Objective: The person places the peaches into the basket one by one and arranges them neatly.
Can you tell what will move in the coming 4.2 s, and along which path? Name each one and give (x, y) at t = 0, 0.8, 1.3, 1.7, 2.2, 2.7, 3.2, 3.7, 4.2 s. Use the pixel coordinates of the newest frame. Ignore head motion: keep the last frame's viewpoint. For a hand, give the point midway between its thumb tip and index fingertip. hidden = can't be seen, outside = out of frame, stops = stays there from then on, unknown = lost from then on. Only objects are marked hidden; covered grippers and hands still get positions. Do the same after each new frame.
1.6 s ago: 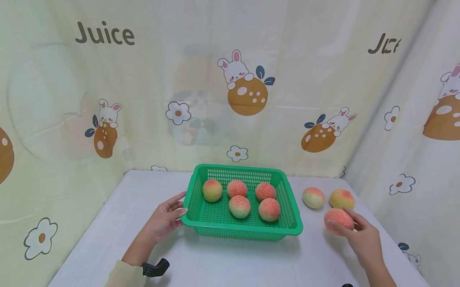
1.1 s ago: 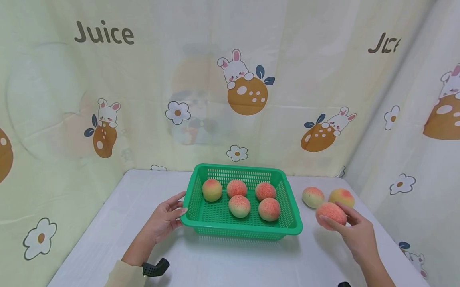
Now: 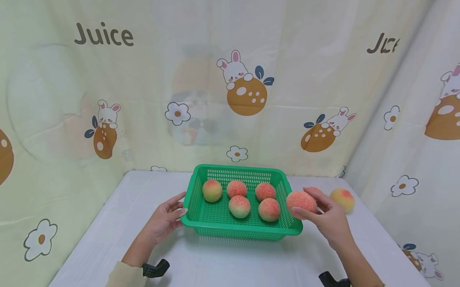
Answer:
pink speckled peach: (301, 205) (274, 201) (260, 200) (247, 201) (234, 201) (224, 201) (218, 200) (214, 200) (212, 202)
right hand: (305, 194) (278, 192) (262, 192) (250, 192) (237, 193) (228, 193) (222, 192) (217, 193) (216, 194)

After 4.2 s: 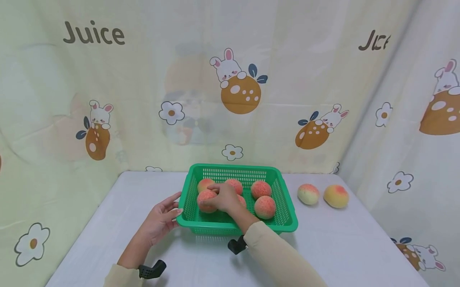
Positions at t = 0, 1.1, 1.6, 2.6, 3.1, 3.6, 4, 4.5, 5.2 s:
right hand: (212, 193) (210, 197) (210, 198) (212, 197) (215, 195) (224, 194) (240, 190) (260, 188) (297, 182)

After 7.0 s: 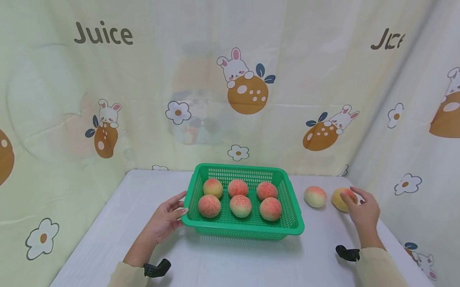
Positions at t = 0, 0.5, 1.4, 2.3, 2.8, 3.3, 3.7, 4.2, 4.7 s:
yellow peach with red tip: (344, 199) (344, 199) hidden (343, 201) (341, 204) (339, 207) (336, 208) (331, 208) (322, 208)

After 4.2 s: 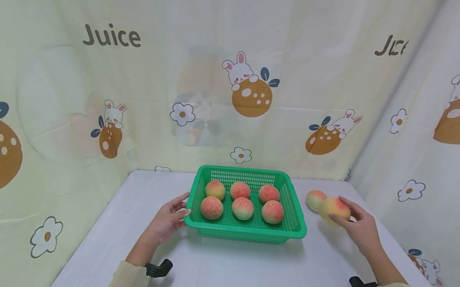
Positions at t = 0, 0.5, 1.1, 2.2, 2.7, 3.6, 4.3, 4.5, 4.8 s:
yellow peach with red tip: (335, 211) (326, 210) (315, 207) (288, 205) (275, 206) (258, 206) (246, 209) (244, 209) (240, 211)
right hand: (338, 202) (331, 202) (319, 200) (292, 197) (279, 197) (262, 199) (252, 201) (249, 201) (244, 202)

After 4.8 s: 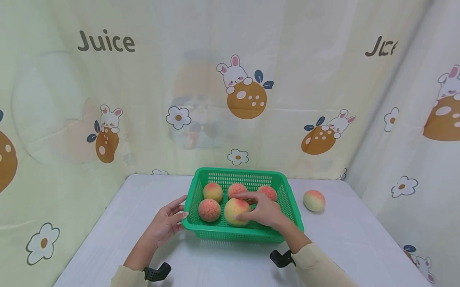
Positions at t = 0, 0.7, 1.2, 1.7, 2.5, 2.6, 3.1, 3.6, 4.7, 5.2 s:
yellow peach with red tip: (237, 212) (229, 216) (225, 217) (225, 217) (227, 220) stops
right hand: (241, 204) (233, 209) (229, 211) (228, 211) (231, 213) (232, 212) (242, 206) (259, 198) (315, 185) (319, 186)

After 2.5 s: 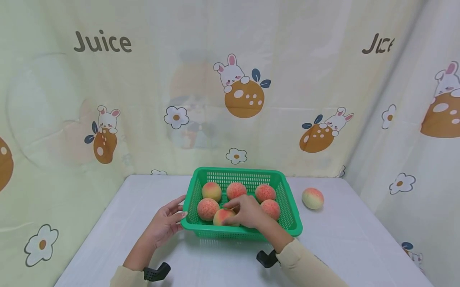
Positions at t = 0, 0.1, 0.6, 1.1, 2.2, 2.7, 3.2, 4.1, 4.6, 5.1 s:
right hand: (230, 212) (231, 211) (240, 205) (257, 197) (314, 183) (317, 184) (318, 186) (318, 189) stops

